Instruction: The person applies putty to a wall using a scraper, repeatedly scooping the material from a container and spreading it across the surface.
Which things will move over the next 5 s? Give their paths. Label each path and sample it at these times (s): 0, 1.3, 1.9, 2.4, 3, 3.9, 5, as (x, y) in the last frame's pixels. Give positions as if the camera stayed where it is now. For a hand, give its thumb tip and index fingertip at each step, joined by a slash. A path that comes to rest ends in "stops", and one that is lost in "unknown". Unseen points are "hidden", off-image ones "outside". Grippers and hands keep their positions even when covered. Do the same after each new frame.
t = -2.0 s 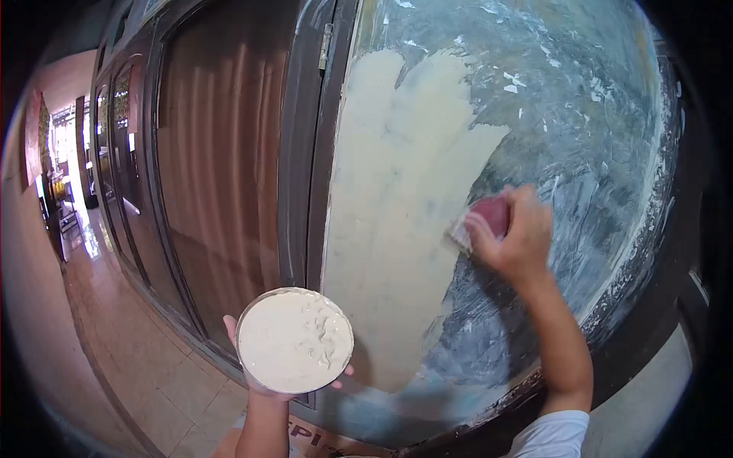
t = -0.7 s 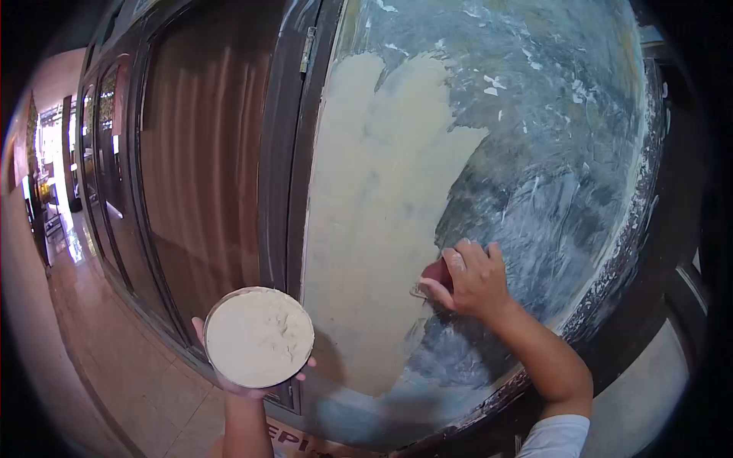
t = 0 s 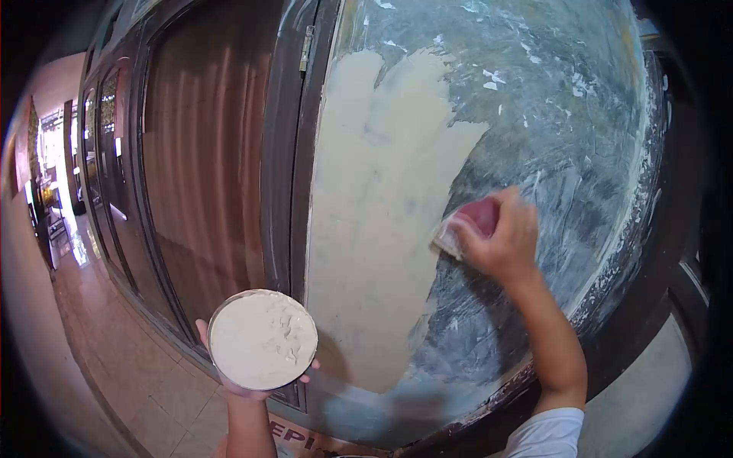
round container of putty: (263, 340) (277, 349) (311, 350) (314, 357) (305, 359) (287, 358) (284, 343)
red putty scraper: (467, 226) (474, 232) (407, 327) (398, 343) (431, 297) (470, 224) (470, 225)
left hand: (198, 318)/(270, 294) (210, 323)/(289, 306) (245, 309)/(334, 307) (249, 316)/(339, 317) (237, 322)/(324, 317) (218, 330)/(302, 318) (213, 316)/(301, 300)
right hand: (451, 231)/(483, 212) (479, 228)/(499, 201) (426, 374)/(405, 357) (417, 385)/(396, 371) (473, 311)/(463, 296) (461, 221)/(490, 195) (463, 217)/(495, 193)

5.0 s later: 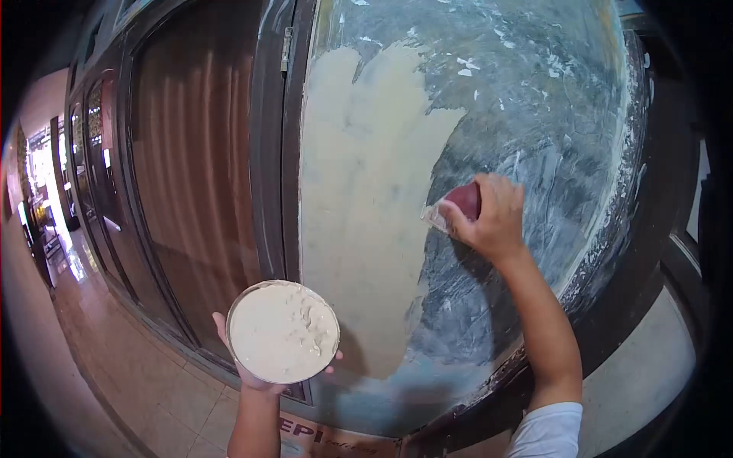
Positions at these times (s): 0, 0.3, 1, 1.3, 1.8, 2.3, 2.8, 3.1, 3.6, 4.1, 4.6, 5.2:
round container of putty: (283, 332) (285, 328) (279, 329) (274, 333) (277, 334) (269, 333) (279, 332) (278, 336) (291, 351) (267, 362) (262, 363) (263, 368)
red putty scraper: (454, 207) (449, 201) (454, 193) (448, 205) (465, 174) (443, 207) (496, 144) (463, 176) (489, 157) (437, 232) (454, 188) (442, 232)
left hand: (214, 312)/(296, 290) (215, 310)/(296, 285) (213, 314)/(288, 290) (208, 318)/(283, 292) (209, 318)/(286, 294) (204, 318)/(278, 293) (209, 315)/(288, 289) (208, 320)/(287, 292) (220, 338)/(300, 311) (199, 354)/(272, 320) (193, 357)/(262, 322) (197, 360)/(262, 325)
right hand: (446, 200)/(475, 175) (438, 197)/(467, 170) (441, 195)/(468, 169) (443, 195)/(468, 168) (450, 180)/(479, 156) (439, 198)/(465, 175) (477, 140)/(507, 128) (457, 174)/(485, 154) (464, 160)/(497, 144) (439, 203)/(465, 181) (446, 186)/(472, 168) (443, 214)/(470, 197)

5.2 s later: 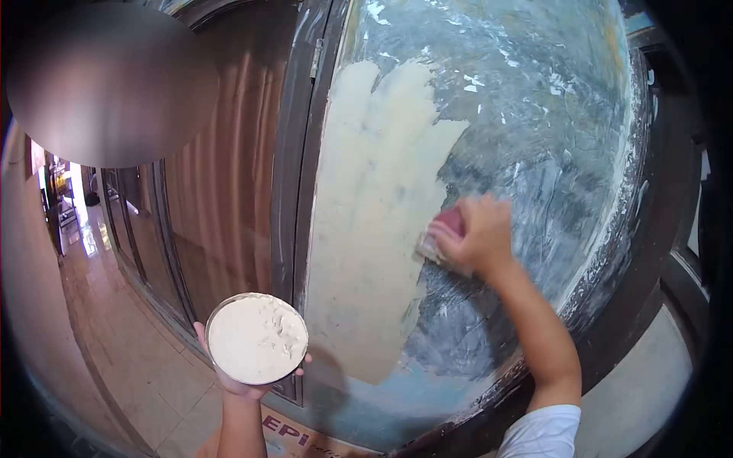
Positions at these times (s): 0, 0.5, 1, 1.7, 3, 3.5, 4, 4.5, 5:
round container of putty: (257, 339) (255, 341) (253, 346) (284, 390) (315, 412) (319, 416) (321, 418) (309, 426) (251, 424)
red putty scraper: (441, 234) (438, 248) (472, 203) (375, 391) (375, 438) (369, 439) (364, 442) (372, 437) (393, 401)
left hand: (196, 321)/(263, 299) (192, 326)/(261, 304) (195, 325)/(267, 311) (241, 353)/(307, 365) (279, 375)/(340, 396) (288, 378)/(345, 401) (293, 382)/(346, 405) (274, 395)/(326, 410) (210, 404)/(257, 404)
right hand: (443, 216)/(470, 203) (432, 237)/(459, 222) (453, 206)/(485, 195) (365, 372)/(376, 378) outside/(373, 448) outside/(363, 450) outside/(355, 451) (392, 457)/(381, 445) (404, 405)/(401, 399)

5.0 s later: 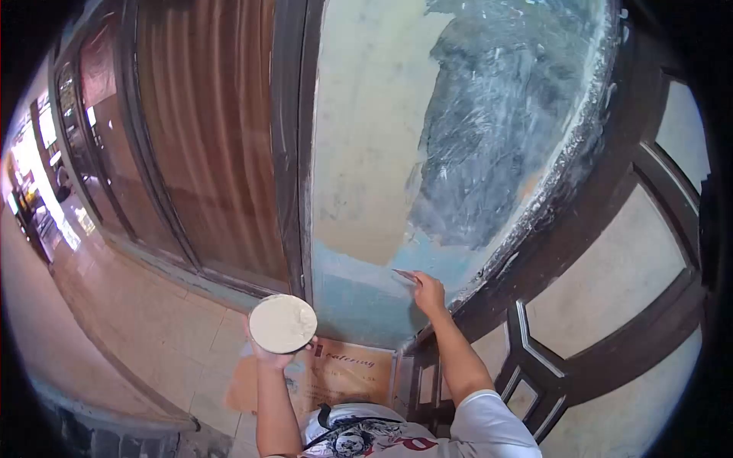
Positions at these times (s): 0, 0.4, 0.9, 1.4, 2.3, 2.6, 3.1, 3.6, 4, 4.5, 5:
round container of putty: (283, 324) (281, 333) (288, 328) (285, 315) (273, 316) (270, 320) (274, 317) (294, 300) (323, 275) (326, 276) (333, 281)
red putty scraper: (407, 276) (401, 267) (404, 263) (399, 271) (405, 261) (398, 268) (405, 255) (399, 232) (385, 259) (384, 270) (380, 271)
left hand: (238, 316)/(285, 299) (237, 330)/(274, 308) (245, 326)/(282, 304) (242, 310)/(282, 290) (231, 316)/(268, 293) (229, 319)/(265, 295) (232, 314)/(273, 291) (243, 298)/(293, 273) (267, 262)/(333, 245) (271, 261)/(328, 246) (280, 263)/(341, 252)
right hand: (417, 279)/(413, 273) (409, 272)/(405, 266) (414, 271)/(409, 263) (410, 276)/(405, 269) (411, 266)/(408, 261) (410, 271)/(406, 266) (413, 261)/(409, 256) (418, 244)/(411, 233) (412, 282)/(390, 273) (407, 296)/(387, 289) (408, 292)/(388, 286)

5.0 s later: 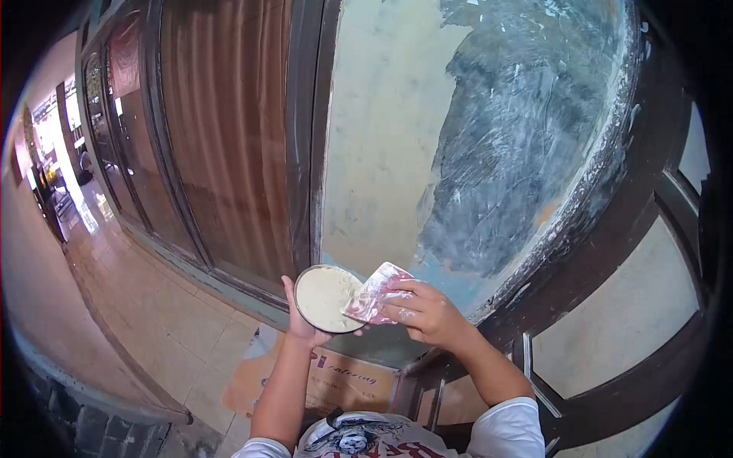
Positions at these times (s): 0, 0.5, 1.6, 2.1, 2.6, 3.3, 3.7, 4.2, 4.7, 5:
round container of putty: (331, 299) (314, 323) (291, 332) (290, 332) (284, 330) (292, 330) (293, 332) (298, 327) (288, 330) (289, 329)
red putty scraper: (378, 294) (419, 274) (412, 283) (408, 291) (404, 293) (411, 293) (411, 295) (407, 290) (417, 273) (411, 285)
left hand: (279, 275)/(342, 270) (262, 304)/(322, 291) (240, 317)/(296, 303) (240, 319)/(297, 306) (235, 318)/(287, 304) (242, 317)/(296, 302) (245, 318)/(295, 304) (248, 311)/(299, 301) (239, 318)/(286, 302) (240, 316)/(291, 303)
right hand: (405, 319)/(384, 310) (434, 278)/(429, 271) (420, 292)/(417, 285) (418, 296)/(415, 287) (419, 297)/(414, 289) (424, 295)/(419, 288) (422, 297)/(419, 290) (421, 295)/(415, 285) (424, 279)/(421, 271) (419, 289)/(416, 281)

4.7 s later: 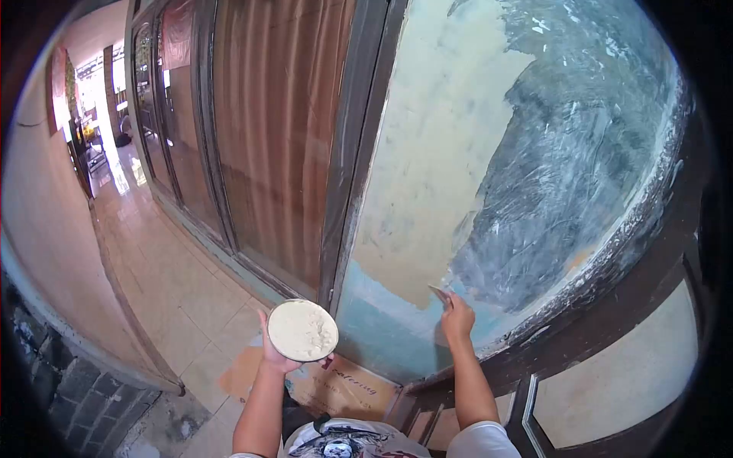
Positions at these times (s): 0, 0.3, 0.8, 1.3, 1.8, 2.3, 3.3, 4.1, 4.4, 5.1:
round container of putty: (302, 331) (304, 330) (353, 311) (369, 305) (373, 307) (376, 314) (326, 323) (325, 325) (322, 326) (319, 325)
red putty scraper: (441, 297) (433, 307) (428, 295) (418, 309) (414, 311) (416, 302) (438, 305) (432, 311) (445, 298) (449, 290)
left hand: (255, 310)/(306, 303) (257, 309)/(311, 305) (302, 281)/(370, 285) (320, 271)/(388, 277) (327, 271)/(393, 281) (328, 278)/(396, 286) (273, 299)/(341, 297) (272, 303)/(338, 302) (269, 303)/(337, 303) (265, 303)/(332, 300)
right hand: (447, 304)/(445, 295) (440, 313)/(438, 304) (454, 316)/(437, 304) (440, 340)/(420, 329) (434, 340)/(416, 329) (445, 327)/(431, 311) (447, 308)/(446, 305) (445, 312)/(444, 306) (454, 306)/(452, 298) (453, 300)/(453, 293)

